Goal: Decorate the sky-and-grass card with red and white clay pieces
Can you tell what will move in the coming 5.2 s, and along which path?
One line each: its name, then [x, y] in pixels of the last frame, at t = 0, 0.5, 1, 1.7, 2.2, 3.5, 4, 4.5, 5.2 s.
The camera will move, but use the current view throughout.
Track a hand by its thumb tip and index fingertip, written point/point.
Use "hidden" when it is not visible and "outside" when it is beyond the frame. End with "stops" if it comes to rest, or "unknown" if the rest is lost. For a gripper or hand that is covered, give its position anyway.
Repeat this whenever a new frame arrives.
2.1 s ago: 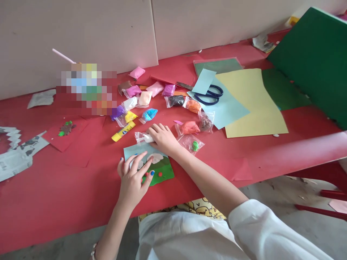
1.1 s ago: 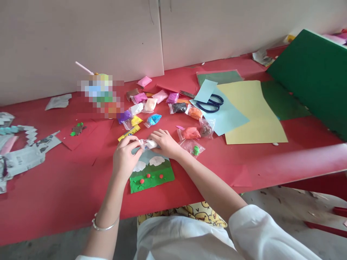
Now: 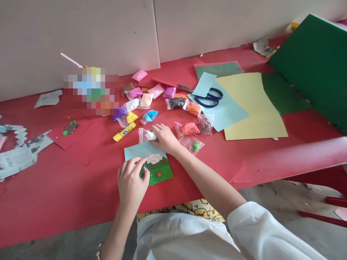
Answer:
left hand: [143, 167]/[148, 159] [147, 172]/[154, 162] [146, 172]/[152, 162] [150, 172]/[152, 161] [151, 169]/[152, 158] [156, 169]/[154, 156] [157, 170]/[155, 157] [158, 172]/[155, 157] [161, 172]/[159, 158]

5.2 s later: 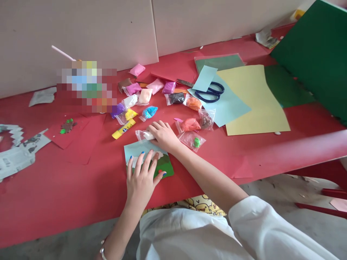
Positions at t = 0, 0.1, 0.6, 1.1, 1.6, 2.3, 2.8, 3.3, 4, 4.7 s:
left hand: [162, 169]/[159, 155] [161, 169]/[160, 156] [159, 169]/[155, 159] [159, 169]/[155, 158] [158, 170]/[156, 157] [158, 169]/[156, 157] [159, 171]/[159, 157] [162, 170]/[161, 155] [162, 170]/[155, 154] [160, 167]/[152, 152]

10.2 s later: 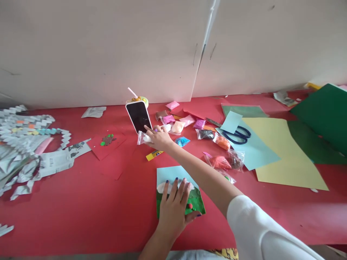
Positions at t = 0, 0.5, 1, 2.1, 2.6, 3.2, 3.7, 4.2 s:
small clear bag of white clay: [144, 138] [146, 142] [205, 159] [201, 171] [201, 173] [202, 171] stops
left hand: [200, 210]/[191, 183] [202, 211]/[192, 185] [187, 198]/[189, 186] [195, 196]/[194, 183] [196, 204]/[192, 189] [190, 197]/[193, 186] stops
right hand: [146, 143]/[146, 133] [148, 146]/[146, 134] [197, 165]/[192, 164] [197, 176]/[197, 176] [196, 177]/[195, 180] [196, 176]/[196, 176] [197, 176]/[197, 174] [197, 175]/[199, 175]

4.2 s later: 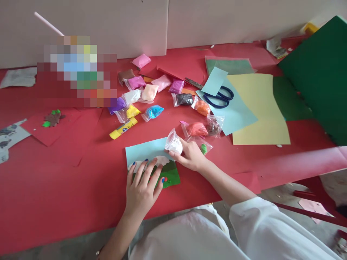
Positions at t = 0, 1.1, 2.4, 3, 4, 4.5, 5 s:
left hand: [160, 176]/[162, 166] [156, 175]/[157, 160] [157, 177]/[159, 162] [156, 177]/[157, 166] [157, 178]/[158, 163] stops

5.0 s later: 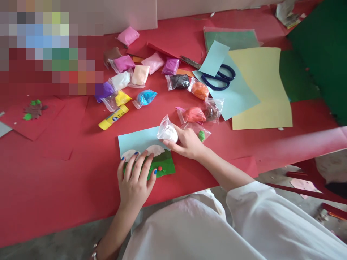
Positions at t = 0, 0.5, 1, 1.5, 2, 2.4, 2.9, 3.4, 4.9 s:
small clear bag of white clay: [168, 131] [168, 131] [168, 131] [168, 132] [168, 131] [168, 132] [168, 136] [155, 193] [194, 159]
left hand: [153, 169]/[153, 153] [154, 169]/[154, 153] [155, 170]/[154, 154] [158, 170]/[155, 152] [160, 169]/[157, 150] [165, 168]/[162, 148] [127, 155]/[129, 142] [139, 199]/[143, 196] [149, 161]/[153, 157]
right hand: [161, 142]/[166, 137] [161, 141]/[166, 137] [162, 141]/[167, 138] [161, 141]/[166, 137] [161, 141]/[166, 137] [161, 141]/[167, 137] [161, 147]/[166, 139] [152, 201]/[156, 178] [191, 160]/[195, 161]

